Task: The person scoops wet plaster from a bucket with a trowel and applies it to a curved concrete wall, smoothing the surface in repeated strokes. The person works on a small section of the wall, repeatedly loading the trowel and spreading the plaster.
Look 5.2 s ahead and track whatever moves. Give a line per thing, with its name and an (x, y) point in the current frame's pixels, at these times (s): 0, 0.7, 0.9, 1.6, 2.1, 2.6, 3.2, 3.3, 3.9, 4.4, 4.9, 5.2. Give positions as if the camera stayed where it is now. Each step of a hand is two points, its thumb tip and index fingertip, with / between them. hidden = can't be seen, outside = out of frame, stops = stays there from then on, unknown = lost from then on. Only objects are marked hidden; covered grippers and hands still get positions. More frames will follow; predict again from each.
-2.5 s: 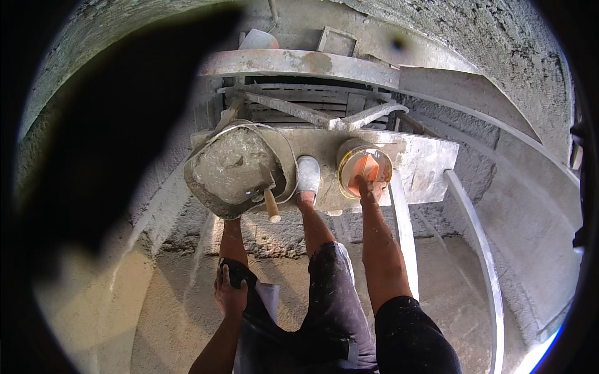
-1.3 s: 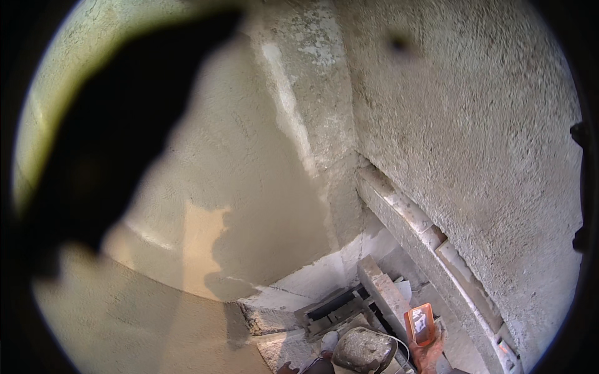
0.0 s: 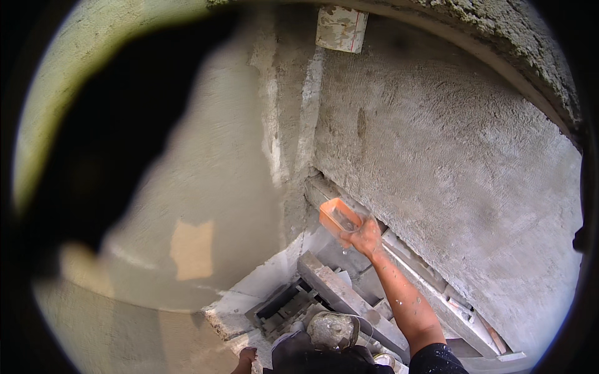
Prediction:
orange plastic scoop: (341, 219) (326, 93) (327, 147) (311, 213) (313, 240) (313, 177) (336, 212) (346, 193) (394, 344) (387, 350) (385, 372) (386, 372)
left hand: (259, 350)/(259, 351) (250, 350)/(253, 350) (248, 353)/(247, 355) (250, 330)/(251, 329) (242, 351)/(244, 353) (244, 335)/(245, 334) (246, 337)/(248, 337) (248, 333)/(250, 333) (255, 340)/(257, 341) (298, 352)/(291, 343) outside/(301, 363) outside/(300, 366)
right hand: (342, 233)/(352, 218) (326, 104)/(344, 95) (329, 163)/(345, 145) (306, 225)/(324, 216) (311, 250)/(327, 237) (309, 193)/(329, 182) (331, 221)/(350, 223) (345, 197)/(360, 199) (389, 344)/(401, 347) (383, 356)/(389, 356) outside outside

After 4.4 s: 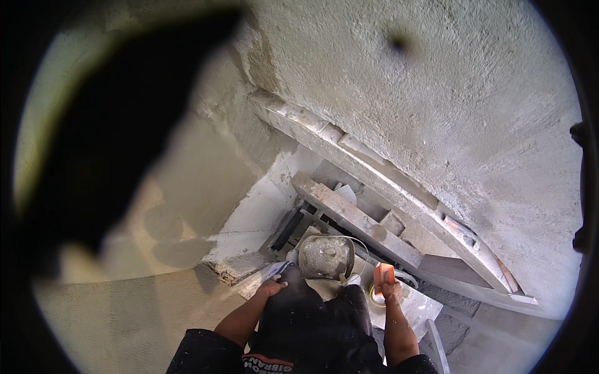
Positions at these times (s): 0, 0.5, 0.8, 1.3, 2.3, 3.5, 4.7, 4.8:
orange plastic scoop: (384, 278) (391, 300) (392, 299) (386, 290) stops
wooden-handled trowel: hidden (339, 276) (339, 276) (338, 279) (337, 261) (325, 264) (316, 261) (318, 260)
left hand: (286, 287)/(280, 277) (308, 316)/(295, 298) (309, 317)/(295, 302) (310, 314)/(298, 301) (304, 314)/(296, 301) (300, 314)/(293, 300) (309, 319)/(300, 304) (308, 318)/(300, 304)
right hand: (380, 284)/(388, 284) (384, 302)/(393, 304) (385, 303)/(394, 306) (334, 288)/(344, 286) (333, 275)/(336, 275) (323, 272)/(326, 273) (315, 269)/(317, 276) (319, 264)/(319, 269)

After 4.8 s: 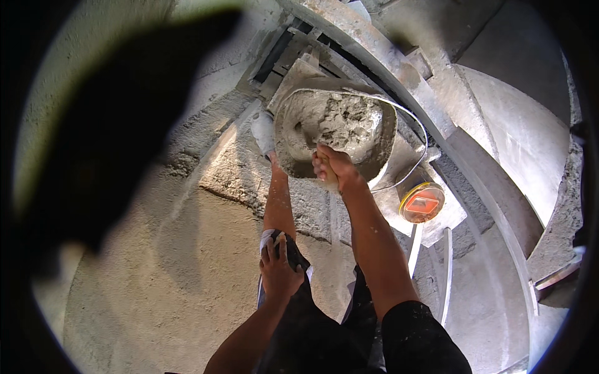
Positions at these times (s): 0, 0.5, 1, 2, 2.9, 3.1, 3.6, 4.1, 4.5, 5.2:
wooden-handled trowel: (316, 147) (351, 144) (332, 150) (384, 180) (342, 146) (360, 171) (337, 154) (363, 163) (325, 143) (280, 111)
left hand: (298, 267)/(282, 238) (296, 268)/(281, 237) (296, 267)/(280, 236) (297, 267)/(280, 234) (294, 267)/(279, 234) (295, 265)/(279, 233) (296, 267)/(279, 234) (296, 267)/(278, 234) (296, 266)/(279, 234) (284, 251)/(269, 224)
right hand: (319, 144)/(317, 156) (344, 156)/(353, 162) (330, 161)/(336, 173) (374, 193)/(384, 189) (341, 165)/(346, 158) (359, 190)/(361, 186) (329, 175)/(338, 171) (360, 178)/(369, 180) (321, 147)/(329, 155) (282, 150)/(280, 150)

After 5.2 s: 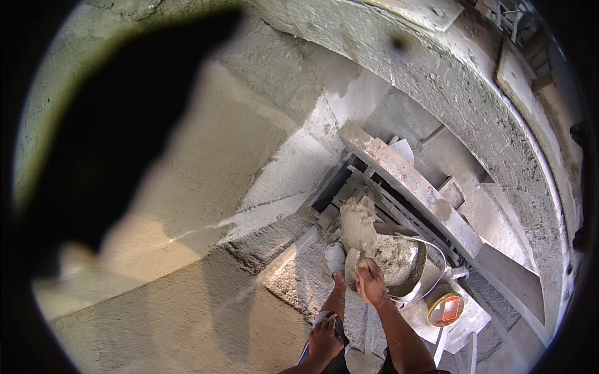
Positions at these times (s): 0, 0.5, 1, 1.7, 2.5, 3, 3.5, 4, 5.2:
wooden-handled trowel: (360, 246) (326, 137) (274, 167) (389, 266) (381, 271) (381, 286) (348, 155) (262, 107) (385, 259)
left hand: (339, 337)/(333, 317) (330, 328)/(321, 311) (332, 329)/(321, 312) (329, 338)/(322, 316) (331, 340)/(323, 318) (334, 337)/(324, 316) (328, 329)/(316, 309) (329, 330)/(314, 310) (335, 342)/(325, 321)
right hand: (359, 268)/(357, 268) (300, 151)/(305, 152) (246, 201)/(258, 196) (384, 277)/(389, 273) (377, 272)/(383, 278) (377, 293)/(378, 295) (334, 174)/(334, 172) (239, 139)/(250, 131) (384, 270)/(387, 267)

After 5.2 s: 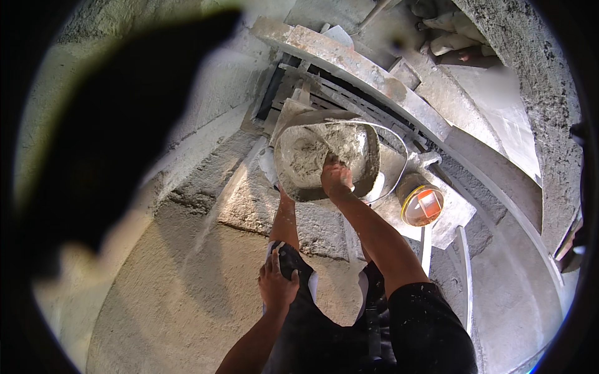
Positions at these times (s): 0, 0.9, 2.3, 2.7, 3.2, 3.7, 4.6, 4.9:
wooden-handled trowel: (329, 154) (332, 179) (135, 33) (126, 63) (145, 61) (99, 66) (143, 60) (136, 35)
left hand: (295, 273)/(274, 251) (295, 272)/(273, 251) (273, 265)/(251, 247) (283, 261)/(261, 240) (281, 266)/(261, 247) (282, 271)/(267, 249) (277, 261)/(258, 245) (282, 263)/(259, 244)
right hand: (332, 169)/(335, 163) (335, 177)/(341, 178) (133, 56)/(139, 50) (114, 93)/(122, 88) (137, 66)/(136, 69) (90, 86)/(94, 90) (145, 64)/(136, 74) (145, 33)/(130, 50)

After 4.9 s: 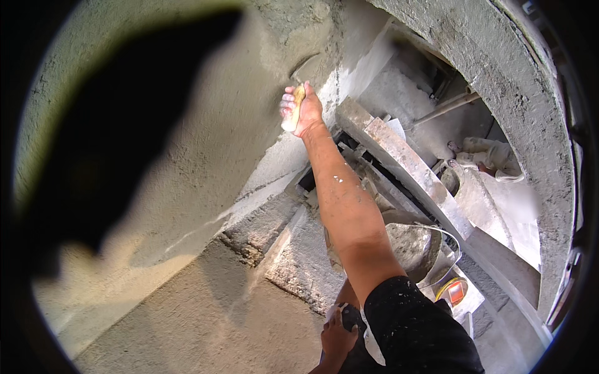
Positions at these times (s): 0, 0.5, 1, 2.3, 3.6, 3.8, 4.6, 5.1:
wooden-handled trowel: (299, 79) (268, 81) (316, 98) (388, 265) (403, 254) (396, 257) (404, 264) (397, 258)
left hand: (356, 328)/(337, 310) (357, 328)/(337, 311) (355, 328)/(334, 310) (361, 332)/(347, 312) (369, 340)/(358, 322) stops
right hand: (307, 84)/(289, 91) (273, 86)/(262, 108) (322, 96)/(310, 108) (390, 284)/(388, 278) (402, 270)/(405, 266) (398, 266)/(403, 267) (402, 274)/(406, 272) (399, 264)/(403, 265)

